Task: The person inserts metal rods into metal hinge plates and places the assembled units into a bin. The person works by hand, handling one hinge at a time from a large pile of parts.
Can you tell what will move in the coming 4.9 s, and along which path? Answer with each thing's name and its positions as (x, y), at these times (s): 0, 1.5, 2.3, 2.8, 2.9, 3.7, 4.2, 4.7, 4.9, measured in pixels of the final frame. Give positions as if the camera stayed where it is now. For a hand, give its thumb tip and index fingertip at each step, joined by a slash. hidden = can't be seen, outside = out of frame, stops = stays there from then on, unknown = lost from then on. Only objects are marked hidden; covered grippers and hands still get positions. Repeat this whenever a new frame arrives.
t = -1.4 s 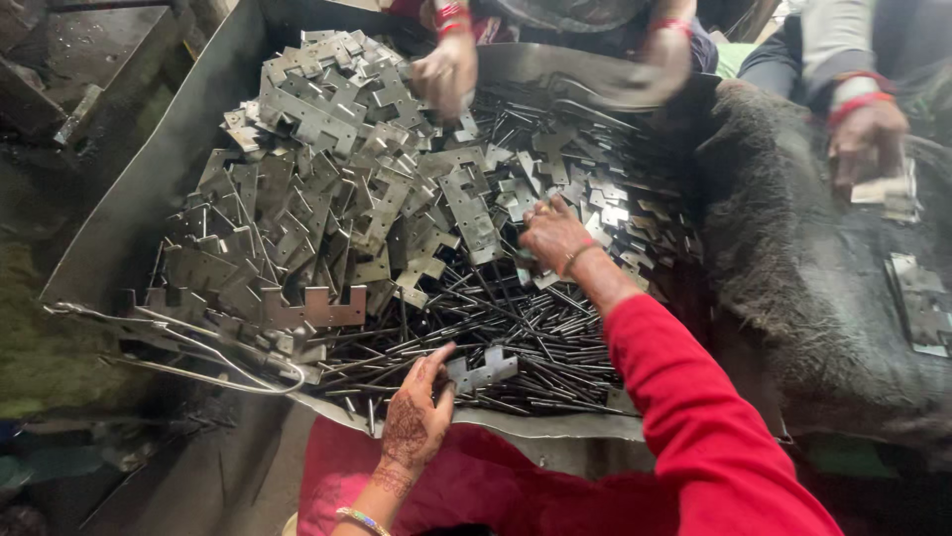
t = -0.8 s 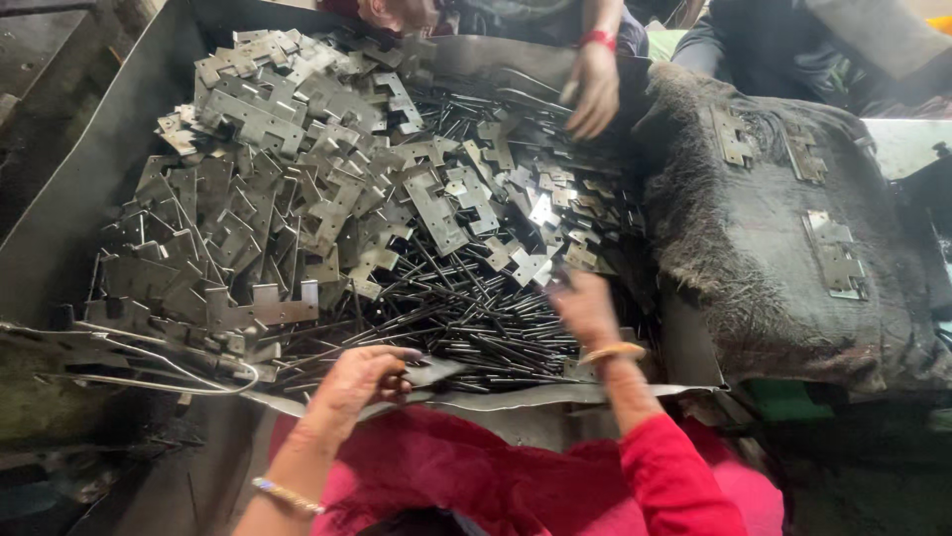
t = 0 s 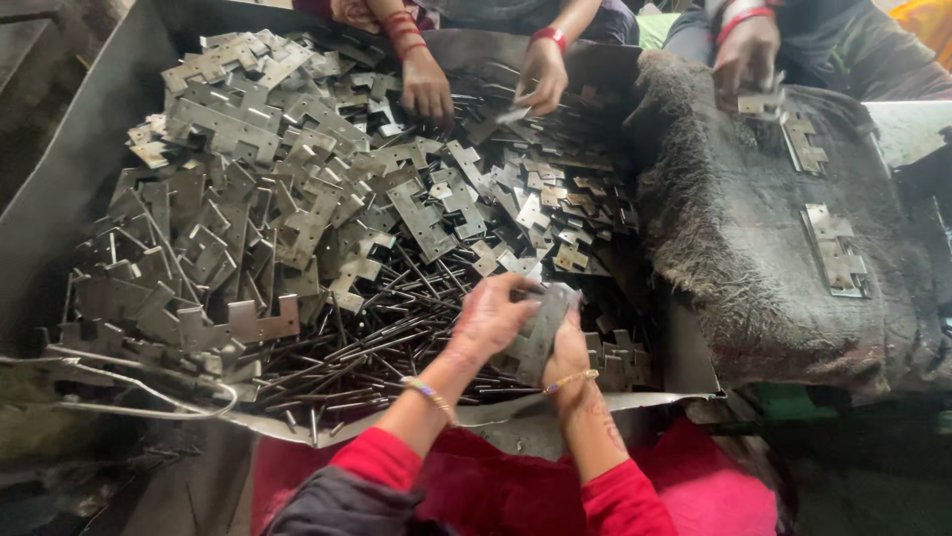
notched steel hinge plate: (535, 337) (757, 239) (760, 242) (760, 242) (760, 242) hidden hidden hidden hidden
notched steel hinge plate: hidden hidden hidden (664, 268) (645, 283) (490, 346) (647, 252) (776, 248) (776, 248)
left hand: (541, 304)/(538, 286) (458, 265)/(447, 256) (387, 274)/(381, 270) (503, 264)/(496, 254) (502, 265)/(494, 259) (481, 342)/(479, 338) (422, 262)/(422, 253) (477, 303)/(477, 291) (406, 301)/(394, 284)
right hand: (559, 297)/(532, 298) (752, 246)/(789, 245) (456, 308)/(473, 302) (678, 239)/(671, 246) (656, 254)/(647, 256) (509, 303)/(498, 299) (650, 276)/(657, 269) (508, 337)/(505, 306) (486, 289)/(482, 293)

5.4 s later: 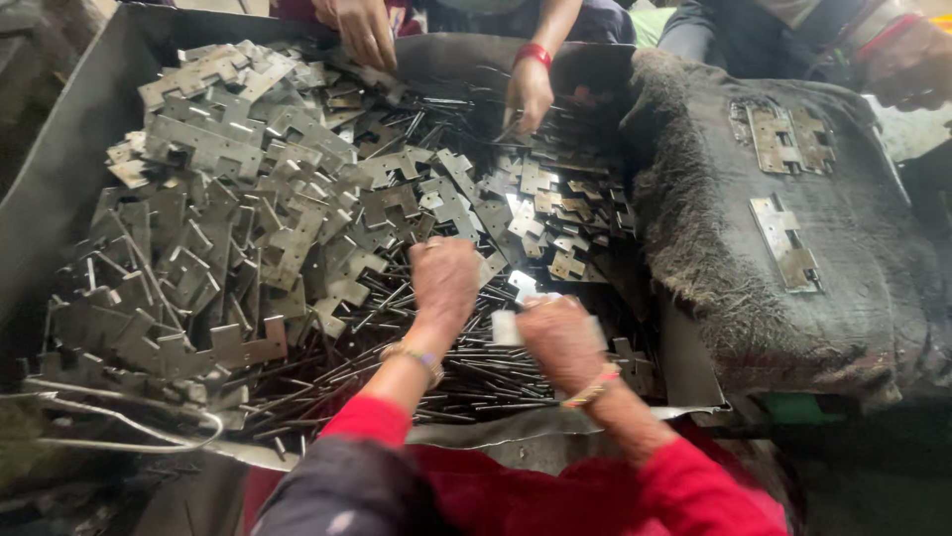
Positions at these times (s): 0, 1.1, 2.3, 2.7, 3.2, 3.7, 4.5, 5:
notched steel hinge plate: (544, 329) (490, 352) (850, 256) (857, 254) stops
notched steel hinge plate: hidden hidden (453, 322) (471, 351) (495, 316) (524, 252) (496, 344) (464, 342)
left hand: (465, 256)/(465, 258) (490, 361)/(471, 344) (434, 307)/(431, 289) (474, 358)/(460, 341) (446, 341)/(430, 320) (453, 286)/(446, 283) (413, 277)/(409, 256) (458, 363)/(450, 339)
right hand: (537, 329)/(534, 335) (501, 315)/(486, 319) (758, 242)/(808, 215) (519, 299)/(493, 286) (492, 298)/(480, 298) (525, 253)/(525, 261) (490, 320)/(477, 309) (477, 316)/(459, 302)

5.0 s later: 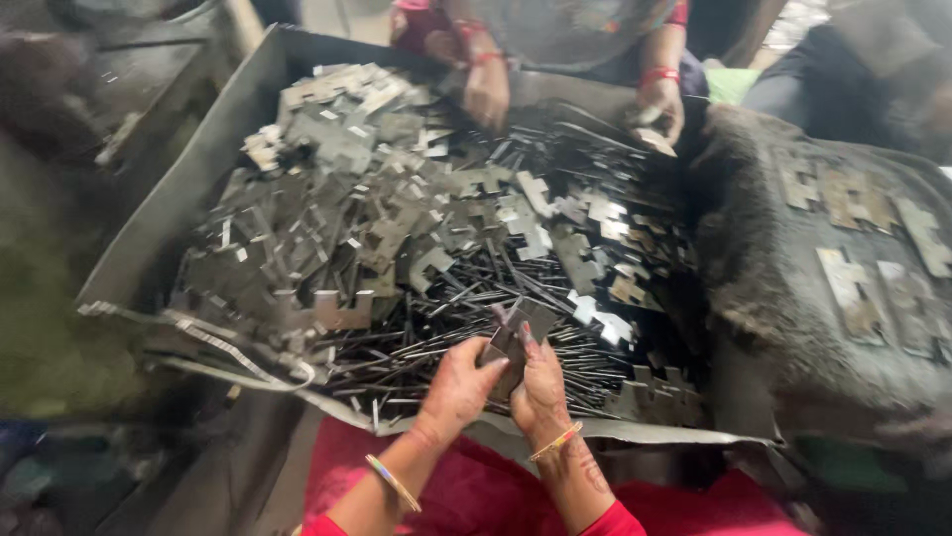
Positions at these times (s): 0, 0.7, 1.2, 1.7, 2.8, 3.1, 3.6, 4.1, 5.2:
notched steel hinge plate: (516, 339) (714, 309) (774, 266) (809, 290) (809, 290) (809, 290) hidden hidden hidden
notched steel hinge plate: hidden hidden (468, 357) (510, 365) (681, 299) (668, 363) (535, 360) (516, 353) (812, 305)
left hand: (507, 359)/(501, 338) (392, 250)/(389, 254) (445, 344)/(443, 320) (508, 343)/(504, 298) (561, 329)/(555, 323) (562, 324)/(562, 318) (488, 324)/(486, 333) (498, 362)/(494, 351) (512, 372)/(507, 349)
right hand: (527, 322)/(510, 309) (726, 334)/(733, 325) (785, 273)/(824, 271) (509, 371)/(498, 368) (690, 279)/(675, 276) (681, 345)/(665, 337) (551, 335)/(524, 329) (502, 352)/(510, 327) (557, 341)/(539, 348)

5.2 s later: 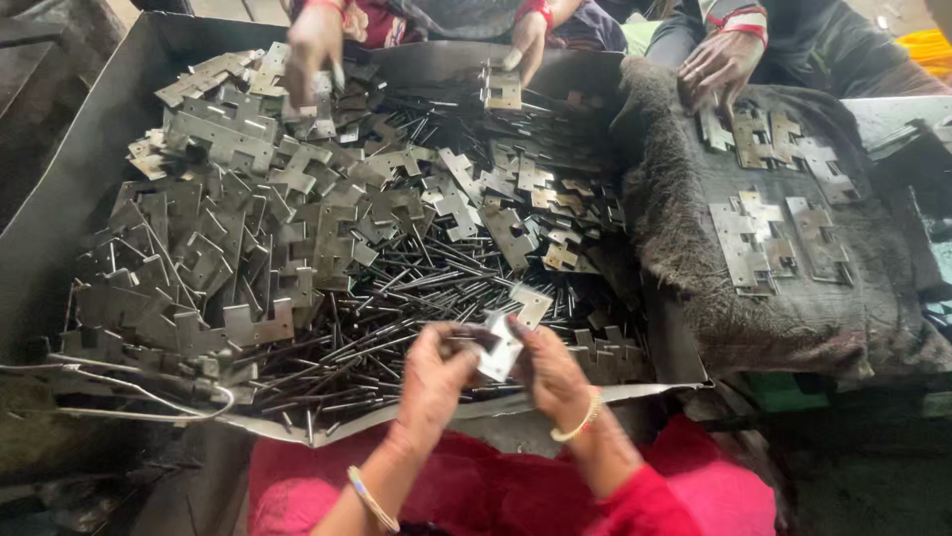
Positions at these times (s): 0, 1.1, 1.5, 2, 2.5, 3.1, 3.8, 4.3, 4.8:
notched steel hinge plate: (495, 347) (637, 305) (512, 338) (481, 340) (518, 328) (692, 312) (706, 294) (727, 267) (749, 231)
left hand: (475, 350)/(468, 327) (516, 231)/(513, 228) (386, 294)/(372, 296) (475, 348)/(461, 342) (376, 235)/(364, 230) (428, 311)/(447, 288) (385, 356)/(399, 334) (384, 355)/(389, 345) (489, 335)/(500, 330)
right hand: (517, 313)/(501, 322) (633, 294)/(619, 282) (497, 324)/(489, 320) (483, 324)/(464, 319) (519, 353)/(522, 341) (676, 324)/(692, 306) (693, 304)/(708, 286) (715, 276)/(734, 258) (554, 344)/(524, 324)

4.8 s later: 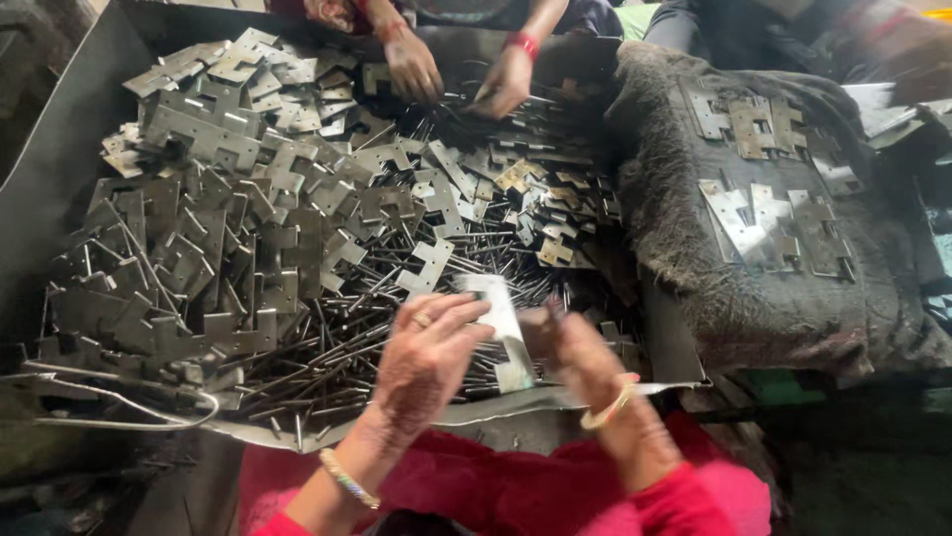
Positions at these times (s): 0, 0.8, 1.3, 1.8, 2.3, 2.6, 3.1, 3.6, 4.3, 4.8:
notched steel hinge plate: (497, 331) (521, 261) (526, 339) (492, 336) (468, 347) (501, 333) (694, 304) (743, 263) stops
notched steel hinge plate: hidden hidden hidden hidden hidden hidden hidden (539, 310) (537, 274) (674, 300)
left hand: (476, 334)/(487, 330) (417, 328)/(413, 317) (425, 282)/(413, 280) (470, 343)/(464, 324) (444, 344)/(444, 333) (347, 237)/(345, 232) (442, 313)/(435, 291) (503, 280)/(504, 277) (443, 335)/(439, 333) (531, 269)/(517, 283)
right hand: (544, 342)/(513, 322) (519, 282)/(525, 267) (520, 317)/(507, 314) (525, 301)/(480, 301) (479, 361)/(480, 330) (509, 350)/(511, 344) (698, 323)/(720, 303) (606, 312)/(615, 275) (527, 278)/(530, 282) (679, 287)/(655, 282)

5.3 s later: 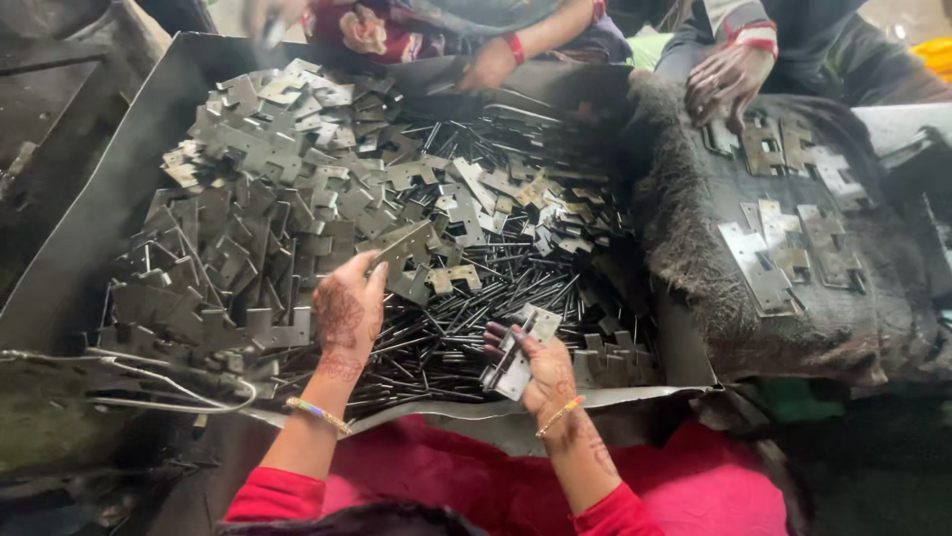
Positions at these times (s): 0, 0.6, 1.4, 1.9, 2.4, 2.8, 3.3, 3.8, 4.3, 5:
notched steel hinge plate: (522, 350) (526, 345) (575, 355) (729, 191) (730, 197) (730, 197) hidden hidden hidden hidden
notched steel hinge plate: hidden hidden hidden (443, 310) (510, 343) (547, 259) (595, 268) (517, 353) (514, 341) (538, 325)
left hand: (388, 263)/(380, 253) (540, 316)/(541, 291) (455, 294)/(455, 285) (430, 305)/(425, 299) (493, 335)/(479, 325) (379, 355)/(365, 347) (501, 317)/(499, 308) (472, 311)/(471, 302) (490, 351)/(481, 328) (422, 252)/(416, 227)
right hand: (516, 327)/(508, 319) (556, 314)/(519, 314) (580, 363)/(585, 353) (722, 205)/(745, 203) (516, 311)/(503, 313) (550, 260)/(552, 262) (586, 252)/(579, 249) (530, 321)/(514, 313) (514, 325)/(504, 321) (544, 332)/(549, 318)

